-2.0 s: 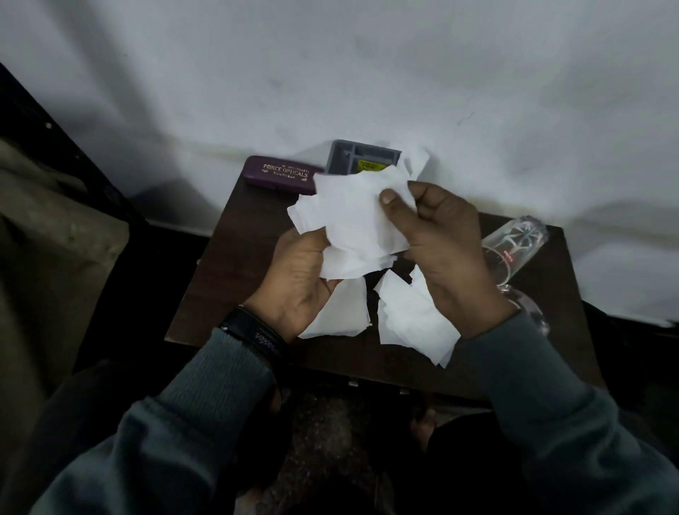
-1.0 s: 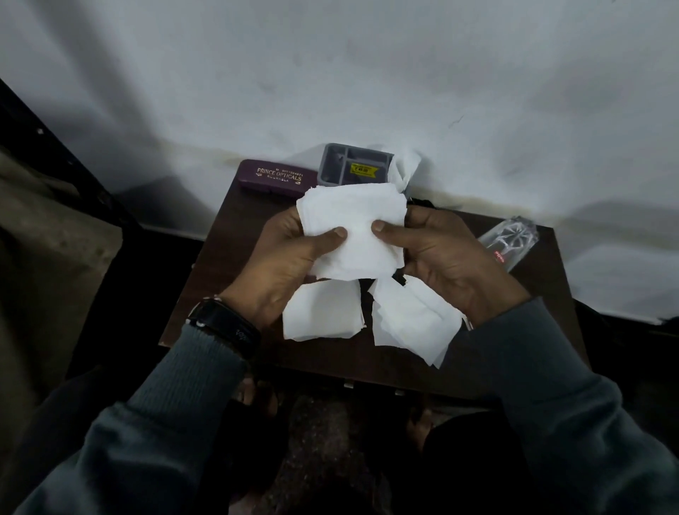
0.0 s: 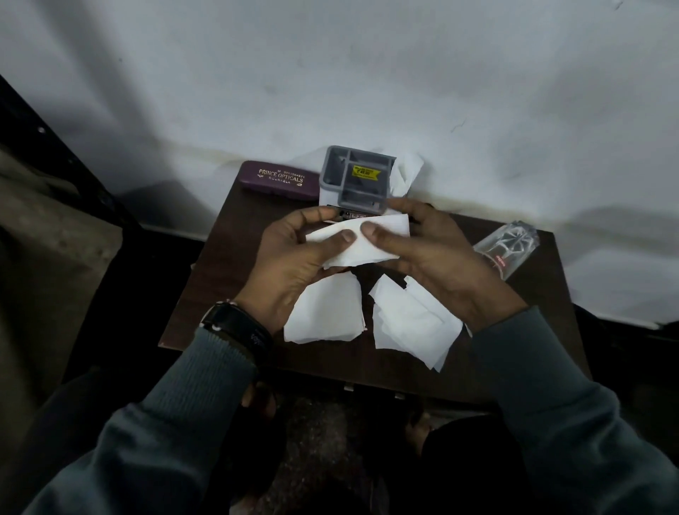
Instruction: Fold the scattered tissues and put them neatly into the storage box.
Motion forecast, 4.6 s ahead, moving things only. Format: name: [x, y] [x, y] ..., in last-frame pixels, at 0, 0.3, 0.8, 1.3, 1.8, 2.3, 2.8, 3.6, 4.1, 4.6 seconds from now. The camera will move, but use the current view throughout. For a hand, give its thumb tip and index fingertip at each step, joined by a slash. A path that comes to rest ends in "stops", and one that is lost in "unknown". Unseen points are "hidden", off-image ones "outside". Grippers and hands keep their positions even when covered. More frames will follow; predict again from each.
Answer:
stack of white tissues: [359, 240] [375, 195] [372, 140] [366, 149] [373, 153] stops
stack of white tissues: [326, 309] [326, 309] [326, 309] [326, 309] [326, 309] [322, 308] [350, 240] [307, 223] [308, 231] hidden
single white tissue: [410, 319] [410, 319] [410, 319] [410, 319] [410, 319] [410, 319] [410, 319] [397, 317] [385, 219] [342, 244]
left hand: [351, 236]/[341, 215] [332, 231]/[317, 205] [302, 210]/[284, 193] [301, 203]/[282, 192] [297, 203]/[278, 195] [294, 303]/[289, 260] [349, 267]/[345, 228] [319, 207]/[308, 198] [323, 215]/[314, 207] [337, 240]/[344, 238]
right hand: [369, 225]/[378, 209] [385, 189]/[392, 158] [385, 136]/[361, 109] [372, 159]/[363, 133] [363, 204]/[358, 191] [329, 300]/[334, 285] [358, 240]/[353, 212] [363, 298]/[381, 283] [423, 212]/[413, 185] [393, 212]/[370, 175]

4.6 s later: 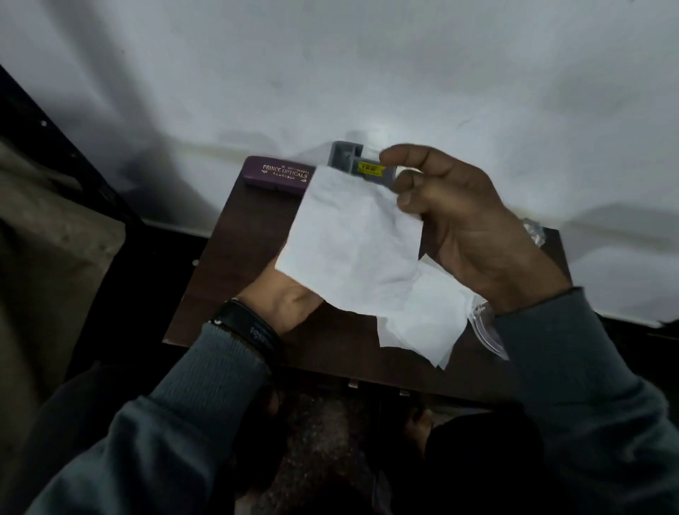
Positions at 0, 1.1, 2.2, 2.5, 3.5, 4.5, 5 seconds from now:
stack of white tissues: hidden [363, 254] [369, 235] [373, 235] [369, 235] [343, 130] [356, 150]
single white tissue: [352, 240] [366, 222] hidden hidden hidden hidden hidden
left hand: [343, 236]/[350, 234] [305, 186]/[363, 200] [365, 236]/[364, 212] [363, 236]/[365, 212] [356, 231]/[347, 212] [328, 206]/[317, 199] [327, 207]/[323, 203]
right hand: [402, 208]/[380, 170] [415, 202]/[419, 184] [391, 232]/[387, 220] [391, 242]/[385, 224] [388, 236]/[388, 216] [357, 119]/[358, 109] [390, 128]/[386, 122]

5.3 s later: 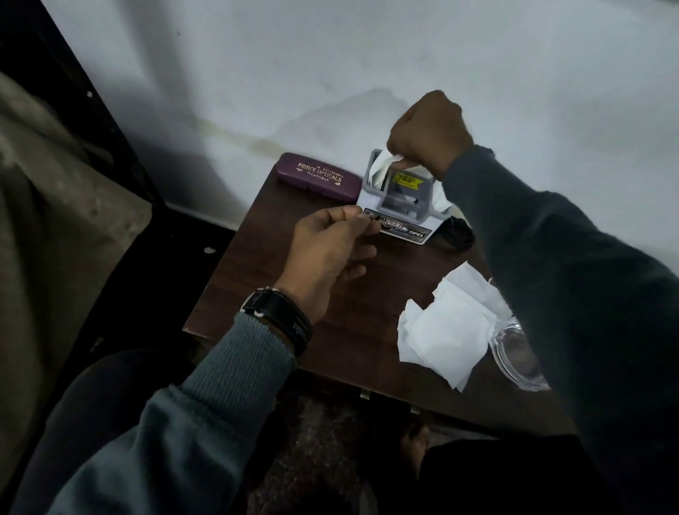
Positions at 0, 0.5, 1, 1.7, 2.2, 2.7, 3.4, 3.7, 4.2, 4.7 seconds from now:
stack of white tissues: [448, 332] [448, 332] [448, 332] [445, 338] [456, 295] [456, 262] [431, 245] [429, 251] [431, 249] [429, 239]
left hand: [367, 216]/[368, 211] [369, 217]/[371, 213] [410, 275]/[396, 266] [431, 280]/[412, 272] [444, 307]/[435, 271] [446, 257]/[435, 235] [414, 241]/[409, 226] [412, 225]/[430, 227] [403, 222]/[421, 226] [406, 240]/[426, 225]
right hand: [408, 146]/[402, 143] [392, 150]/[401, 146] [478, 295]/[485, 283] [443, 314]/[455, 291] [463, 271]/[461, 262] [480, 235]/[462, 230] [470, 235]/[460, 230] [444, 244]/[438, 239] [444, 238]/[447, 230] [413, 282]/[423, 255]

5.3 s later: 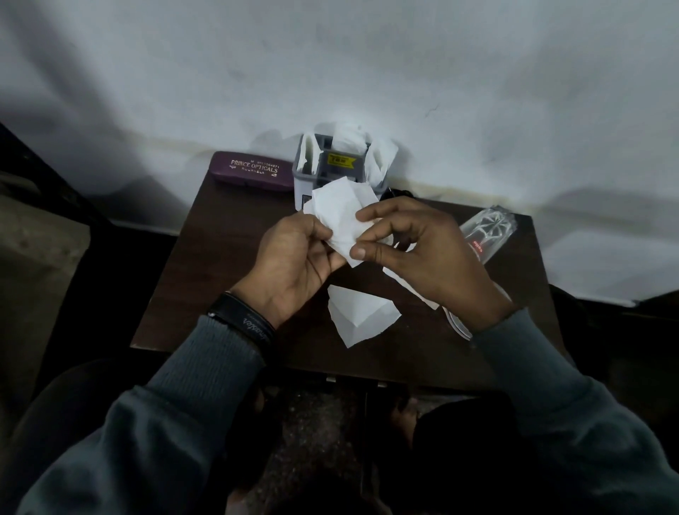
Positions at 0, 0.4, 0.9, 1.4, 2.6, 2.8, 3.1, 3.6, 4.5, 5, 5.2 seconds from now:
stack of white tissues: [346, 218] [355, 212] [356, 230] [349, 230] [313, 222] [314, 223] [313, 222] [313, 224] [313, 224] [328, 216] [333, 215]
single white tissue: [361, 313] [361, 313] [361, 313] [361, 313] [355, 315] [354, 309] [354, 310] [347, 309] [348, 305] [338, 234] [335, 235]
left hand: [328, 239]/[346, 204] [327, 236]/[342, 201] [356, 221]/[348, 204] [356, 219]/[366, 204] [313, 213]/[311, 205] [313, 213]/[309, 205] [312, 214]/[310, 206] [312, 214]/[310, 207] [311, 213]/[308, 205] [329, 219]/[336, 212] [331, 218]/[342, 215]
right hand: [356, 251]/[359, 245] [401, 194]/[396, 208] [372, 228]/[378, 206] [369, 217]/[367, 201] [365, 321]/[355, 299] [362, 306]/[359, 303] [354, 297]/[354, 288] [351, 328]/[348, 306] [348, 310]/[354, 307] [350, 221]/[354, 222] [341, 220]/[343, 218]

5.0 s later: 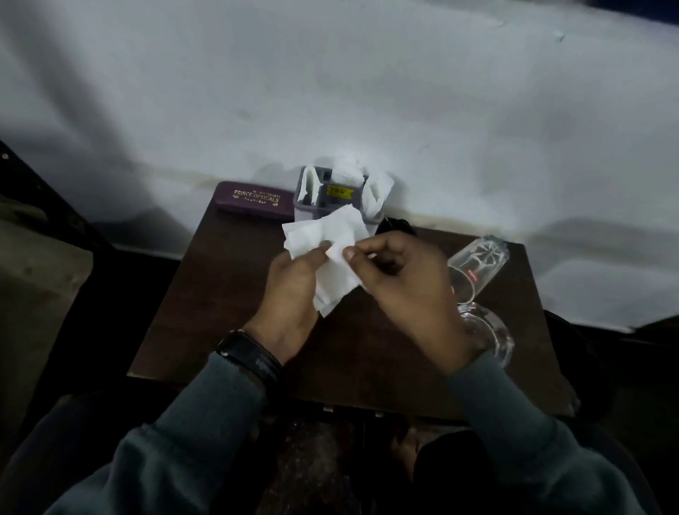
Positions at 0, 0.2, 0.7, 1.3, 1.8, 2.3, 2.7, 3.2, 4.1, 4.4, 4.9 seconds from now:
stack of white tissues: [327, 246] [331, 246] [335, 253] [335, 260] [345, 273] [333, 250] [311, 232] [309, 235] [346, 260] [360, 262] [367, 281]
single white tissue: [335, 265] [333, 266] [340, 254] [345, 254] [355, 237] [336, 242] hidden hidden hidden hidden hidden
single white tissue: [421, 299] [421, 299] [421, 299] [421, 299] [421, 299] [421, 299] [421, 299] [380, 279] [349, 258] hidden hidden
left hand: [328, 249]/[334, 242] [329, 249]/[340, 245] [323, 231]/[349, 234] [341, 245]/[357, 236] [300, 214]/[350, 213] [327, 227]/[349, 222] [305, 218]/[317, 207] [312, 239]/[314, 219] [339, 241]/[348, 233] [347, 243]/[358, 235] [357, 249]/[359, 236]
right hand: [347, 252]/[351, 254] [338, 252]/[340, 250] [357, 241]/[356, 236] [374, 230]/[370, 237] [406, 208]/[399, 215] [378, 233]/[378, 236] [409, 262]/[420, 255] [381, 283]/[378, 288] [384, 222]/[382, 219] [383, 247]/[380, 237] [379, 261]/[381, 231]

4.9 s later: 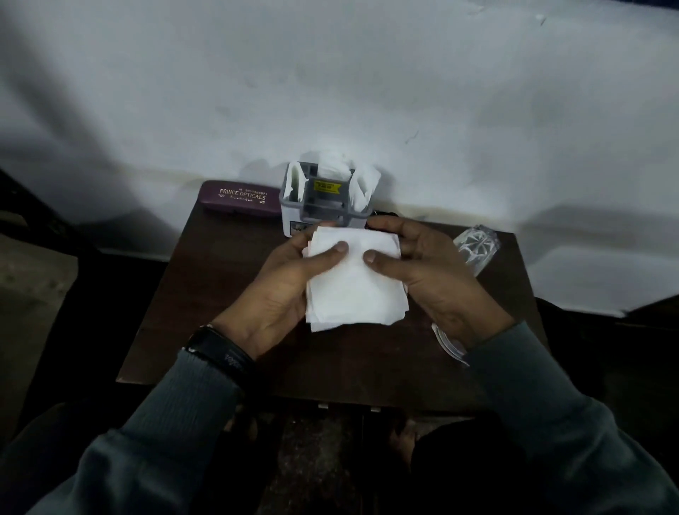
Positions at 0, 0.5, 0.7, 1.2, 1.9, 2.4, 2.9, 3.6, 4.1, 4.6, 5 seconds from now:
stack of white tissues: [355, 276] [328, 248] [338, 260] [362, 290] [349, 249] [352, 264] [351, 267] [352, 266] [350, 243] [333, 184] [320, 191]
left hand: [344, 244]/[346, 231] [335, 241]/[339, 225] [353, 253]/[354, 231] [388, 295]/[388, 276] [334, 252]/[338, 240] [302, 212]/[334, 234] [337, 246]/[336, 230] [337, 273]/[323, 220] [337, 257]/[317, 223] [279, 236]/[253, 224] [282, 233]/[255, 223]
right hand: [367, 256]/[369, 225] [349, 240]/[349, 224] [375, 206]/[346, 219] [389, 188]/[351, 218] [374, 267]/[366, 241] [388, 284]/[374, 264] [382, 227]/[353, 227] [352, 263]/[365, 230] [352, 248]/[356, 229] [338, 185]/[338, 152] [327, 188]/[318, 158]

